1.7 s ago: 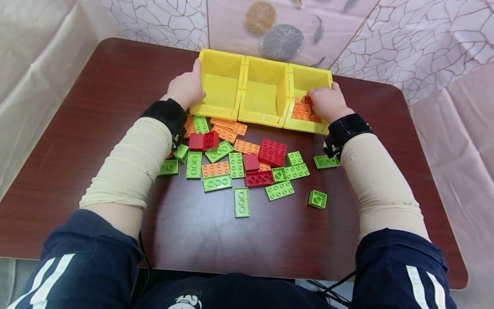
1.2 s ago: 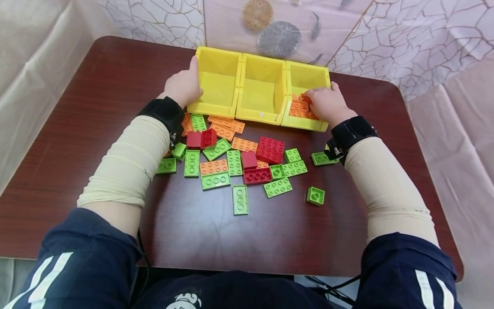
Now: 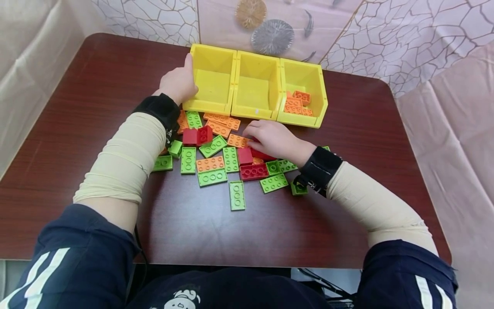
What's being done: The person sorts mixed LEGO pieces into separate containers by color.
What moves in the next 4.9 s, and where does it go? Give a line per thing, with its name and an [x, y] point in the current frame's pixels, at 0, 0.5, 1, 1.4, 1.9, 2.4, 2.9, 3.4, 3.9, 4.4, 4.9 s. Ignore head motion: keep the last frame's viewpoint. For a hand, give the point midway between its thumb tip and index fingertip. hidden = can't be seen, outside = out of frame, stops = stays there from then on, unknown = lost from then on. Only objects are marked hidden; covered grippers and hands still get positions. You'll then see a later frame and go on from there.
orange 2x4 plate: [238, 142] [238, 141] [237, 143] [237, 142] [247, 129] [290, 113] [298, 106] [293, 104] stops
green square brick: [299, 189] [292, 183] stops
right hand: [251, 142] [245, 144] [244, 141] [239, 145] [250, 132] [292, 116] [305, 110] [296, 106] [293, 109] [274, 131] [258, 161]

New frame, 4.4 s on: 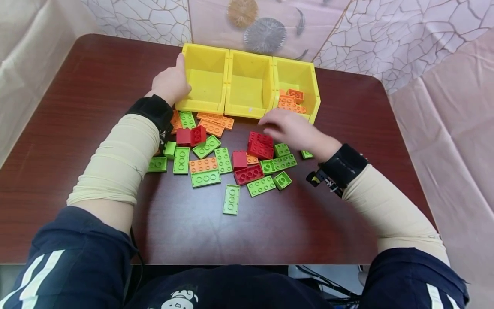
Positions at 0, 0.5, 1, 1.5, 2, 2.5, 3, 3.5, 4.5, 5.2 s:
small orange square plate: [252, 160] [249, 156] [247, 152] [247, 147] [251, 138] [266, 122] [291, 111] [303, 107] stops
right hand: [267, 129] [252, 159] [249, 156] [250, 149] [255, 140] [269, 123] [294, 112] [305, 106] [318, 90] [321, 88]

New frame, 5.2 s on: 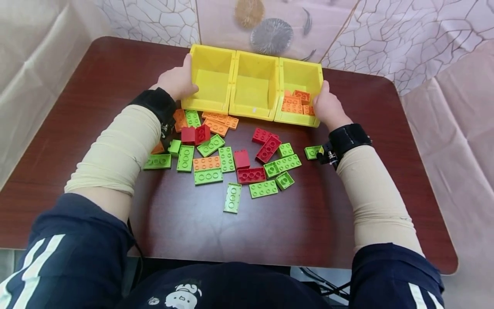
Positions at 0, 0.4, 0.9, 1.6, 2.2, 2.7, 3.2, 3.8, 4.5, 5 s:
orange 2x4 plate: [207, 163] [207, 163] [211, 162] [213, 159] [229, 141] [277, 129] [296, 112] [303, 99] [296, 99] [296, 100]

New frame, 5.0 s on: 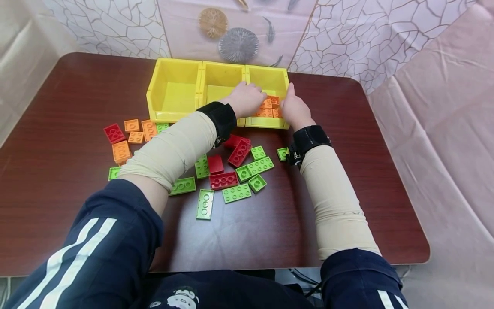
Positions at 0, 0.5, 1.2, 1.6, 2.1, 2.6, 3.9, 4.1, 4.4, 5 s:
orange 2x4 plate: [188, 134] [188, 134] [188, 134] [190, 135] [191, 137] [200, 135] [268, 92] [266, 93] [265, 96] [261, 98]
left hand: [265, 102] [257, 106] [201, 129] [192, 137] [192, 140] [201, 136] [267, 92] [266, 92] [263, 95] [263, 96]

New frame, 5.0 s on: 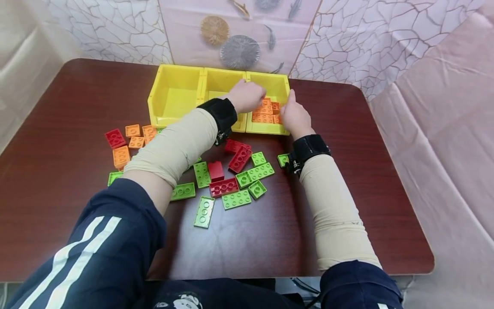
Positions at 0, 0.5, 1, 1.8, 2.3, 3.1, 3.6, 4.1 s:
orange 2x4 plate: hidden [192, 133] [192, 133] [190, 137] [196, 140] [261, 123] [274, 103] [268, 100]
left hand: [264, 101] [239, 105] [204, 122] [191, 145] [198, 142] [258, 125] [273, 102] [269, 98]

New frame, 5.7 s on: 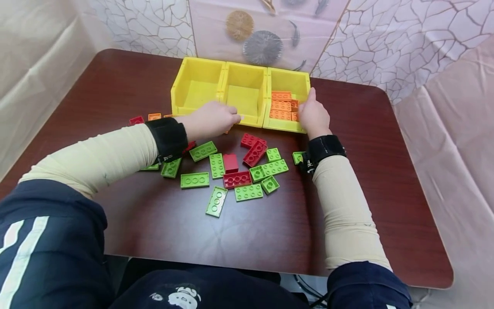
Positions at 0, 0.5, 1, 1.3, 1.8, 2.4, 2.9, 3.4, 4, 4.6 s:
small orange square plate: [227, 130] [228, 127] [226, 136] [227, 139] [261, 129] [287, 97] [285, 96] [280, 95] stops
left hand: [236, 124] [228, 134] [225, 135] [228, 136] [260, 128] [289, 96] [283, 92] [279, 93] [193, 104] [156, 119]

